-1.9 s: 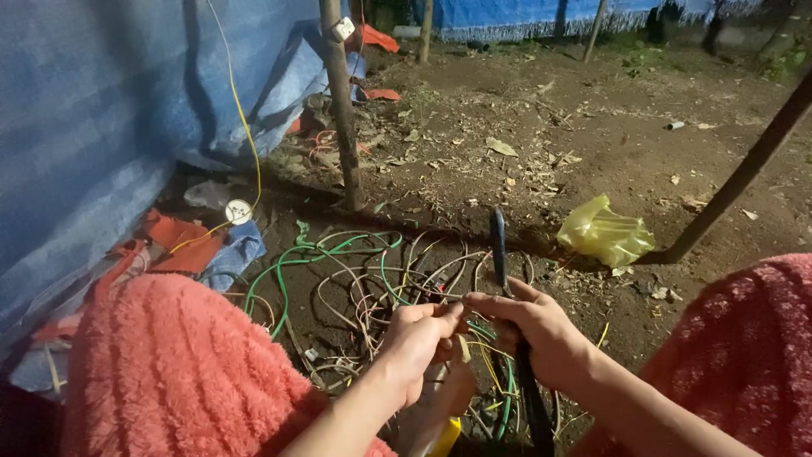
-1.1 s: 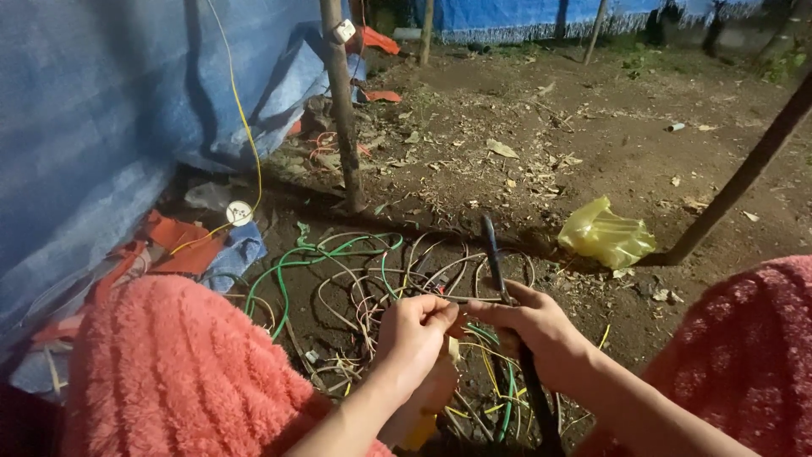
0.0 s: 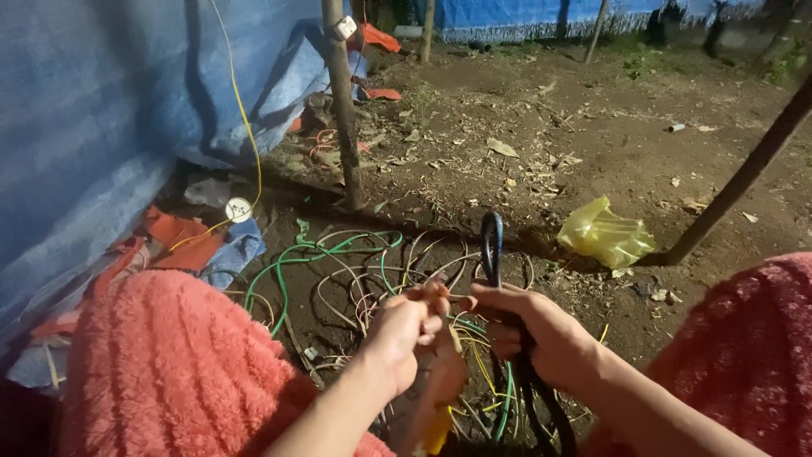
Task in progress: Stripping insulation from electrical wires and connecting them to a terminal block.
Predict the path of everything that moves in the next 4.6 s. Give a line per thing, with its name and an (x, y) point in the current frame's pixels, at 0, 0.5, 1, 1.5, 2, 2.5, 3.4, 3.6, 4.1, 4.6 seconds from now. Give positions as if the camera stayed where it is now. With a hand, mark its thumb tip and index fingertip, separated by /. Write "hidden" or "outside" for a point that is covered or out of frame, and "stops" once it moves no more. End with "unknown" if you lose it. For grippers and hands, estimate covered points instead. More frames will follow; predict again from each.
large black scissors: (514, 335) (503, 310) (509, 306) (492, 330) (509, 305) (518, 307) (475, 340) (478, 342) (479, 346) (488, 342)
white and yellow terminal block with short wires: (434, 391) (409, 327) (402, 352) (402, 360) (417, 324) (424, 316) (397, 348) stops
left hand: (430, 308)/(446, 295) (392, 236)/(399, 217) (388, 222)/(401, 230) (397, 245)/(400, 224) (423, 227)/(445, 231) (444, 241)/(461, 266) (414, 251)/(409, 261) (421, 250)/(416, 265) (426, 253)/(423, 272) (422, 279)/(429, 262)
right hand: (483, 292)/(471, 301) (495, 240)/(463, 290) (490, 229)/(417, 235) (449, 276)/(414, 216) (467, 251)/(429, 197) (479, 254)/(462, 187) (426, 295)/(421, 226) (428, 295)/(423, 226) (436, 300)/(421, 246) (444, 296)/(431, 232)

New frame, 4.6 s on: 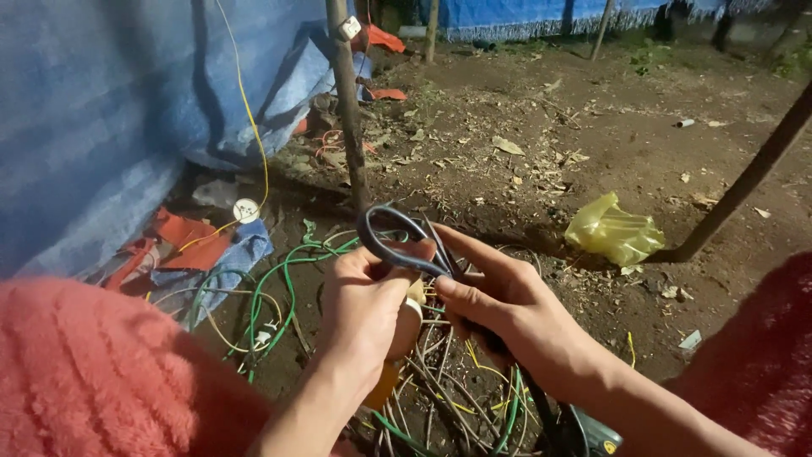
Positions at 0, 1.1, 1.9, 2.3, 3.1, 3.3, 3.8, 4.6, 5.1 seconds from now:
large black scissors: (488, 330) (536, 291) (504, 338) (504, 341) (500, 325) (500, 320) (499, 306) (528, 293) (529, 295)
white and yellow terminal block with short wires: (401, 336) (395, 344) (394, 341) (398, 333) (431, 341) (435, 336) (447, 345) (406, 327) (409, 340)
left hand: (422, 269)/(429, 253) (396, 242)/(402, 253) (397, 253)/(406, 244) (397, 247)/(401, 242) (430, 266)/(450, 266) (431, 271)/(457, 260) (441, 271)/(461, 256) (393, 237)/(408, 237) (398, 234)/(422, 250)
right hand: (444, 285)/(431, 223) (521, 223)/(515, 271) (459, 281)/(421, 225) (458, 280)/(421, 224) (469, 270)/(458, 227) (474, 266)/(462, 233) (484, 260)/(469, 236) (529, 242)/(495, 222) (529, 229)/(515, 253)

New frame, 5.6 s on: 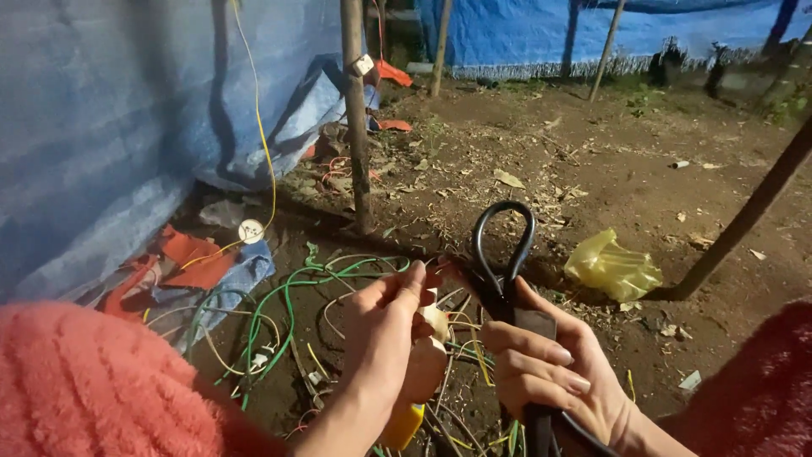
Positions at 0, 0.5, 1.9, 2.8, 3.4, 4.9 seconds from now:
large black scissors: (527, 345) (523, 348) (532, 348) (531, 354) (545, 349) (498, 369)
white and yellow terminal block with short wires: (419, 378) (426, 389) (423, 385) (430, 373) (420, 371) (455, 398)
left hand: (421, 270)/(435, 296) (426, 295)/(444, 301) (421, 283)/(432, 266) (442, 272)/(457, 274) (437, 277)/(450, 269) (439, 325)/(436, 328)
right hand: (522, 278)/(551, 331) (515, 283)/(549, 332) (519, 289)/(541, 320) (515, 297)/(565, 354) (528, 284)/(456, 261) (493, 325)/(506, 360)

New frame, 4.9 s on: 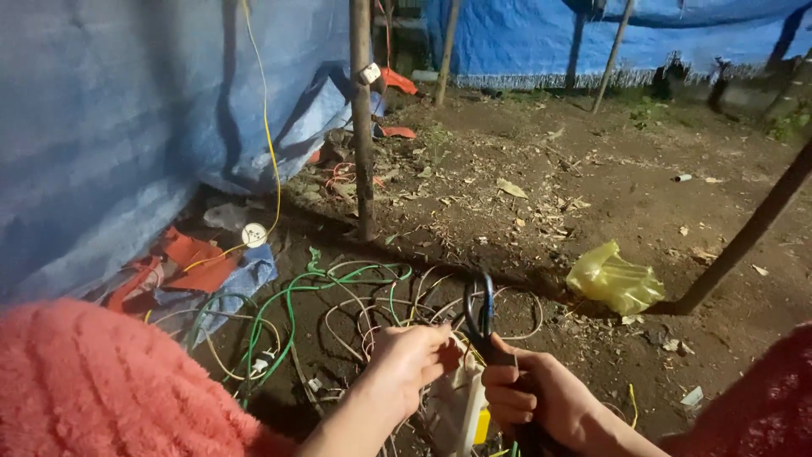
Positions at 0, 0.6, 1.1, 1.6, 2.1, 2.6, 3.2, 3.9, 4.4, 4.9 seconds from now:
large black scissors: (505, 378) (496, 400) (495, 400) (495, 399) (498, 399) (499, 396) (500, 382) (531, 336) (567, 349) (573, 355)
white and yellow terminal block with short wires: (462, 406) (445, 417) (445, 422) (447, 422) (446, 423) (443, 419) (446, 410) (425, 370) (452, 390) (460, 387)
left hand: (447, 332)/(443, 334) (437, 357)/(424, 359) (443, 357)/(436, 360) (439, 367)/(438, 363) (441, 364)/(438, 365) (434, 372)/(431, 369) (434, 354)/(438, 358) (450, 297)/(466, 281) (486, 277)/(481, 275) (479, 273)/(479, 275)
right hand: (501, 333)/(513, 369) (486, 367)/(485, 377) (484, 371)/(485, 374) (482, 364)/(484, 376) (484, 373)/(483, 368) (489, 372)/(485, 375) (492, 358)/(485, 354) (533, 279)/(516, 275) (564, 279)/(609, 348) (559, 287)/(492, 247)

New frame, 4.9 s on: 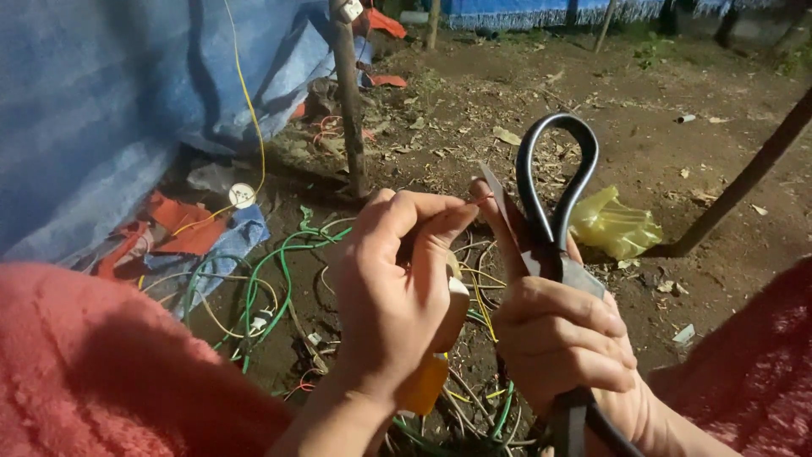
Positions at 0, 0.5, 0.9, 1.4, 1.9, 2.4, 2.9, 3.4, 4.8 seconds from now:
large black scissors: (561, 298) (549, 297) (552, 297) (543, 303) (540, 302) (519, 331) (525, 331) (529, 320) (505, 344)
white and yellow terminal block with short wires: (441, 336) (440, 348) (435, 348) (431, 347) (418, 346) (419, 360) (427, 364) (441, 321) (416, 368)
left hand: (460, 217)/(459, 219) (453, 213)/(454, 235) (454, 218)/(452, 223) (463, 217)/(418, 206) (434, 214)/(395, 212) (406, 230)/(393, 245) (428, 271)/(442, 241) (443, 253)/(457, 244) (431, 284)/(451, 264)
right hand: (547, 228)/(474, 189) (538, 226)/(469, 199) (546, 229)/(470, 197) (536, 237)/(464, 206) (529, 237)/(452, 211) (490, 273)/(462, 284) (496, 270)/(450, 254) (501, 258)/(463, 219) (469, 288)/(448, 232)

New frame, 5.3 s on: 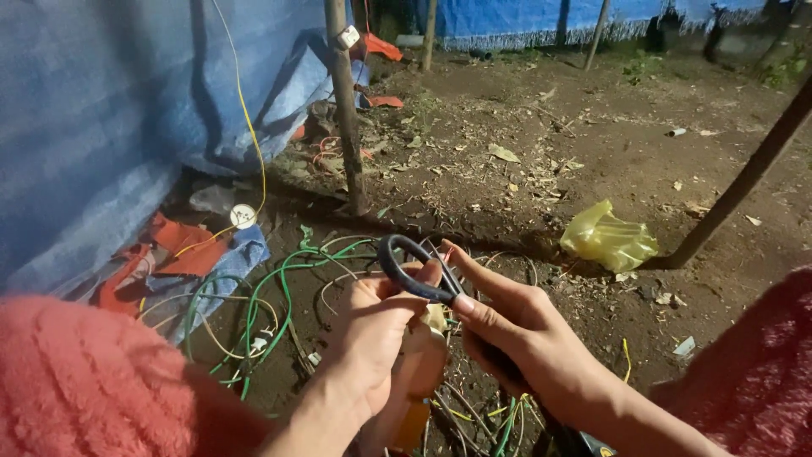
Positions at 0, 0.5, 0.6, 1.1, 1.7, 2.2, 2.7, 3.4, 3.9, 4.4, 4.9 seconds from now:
white and yellow terminal block with short wires: (416, 381) (409, 375) (409, 375) (407, 368) (402, 370) (402, 366) (404, 375) (426, 387) stops
left hand: (433, 272)/(432, 297) (431, 271)/(440, 291) (430, 270)/(438, 293) (430, 267)/(432, 297) (440, 267)/(442, 301) (441, 269)/(447, 295) (419, 284)/(421, 287) (436, 299)/(455, 289) (424, 298)/(448, 292) (433, 310)/(458, 287) (441, 302)/(454, 292)
right hand: (459, 303)/(445, 246) (447, 309)/(439, 255) (448, 307)/(441, 257) (448, 305)/(441, 258) (449, 310)/(447, 248) (447, 311)/(441, 258) (459, 299)/(438, 255) (475, 287)/(449, 247) (463, 295)/(444, 242) (467, 295)/(448, 245) (462, 302)/(450, 247)

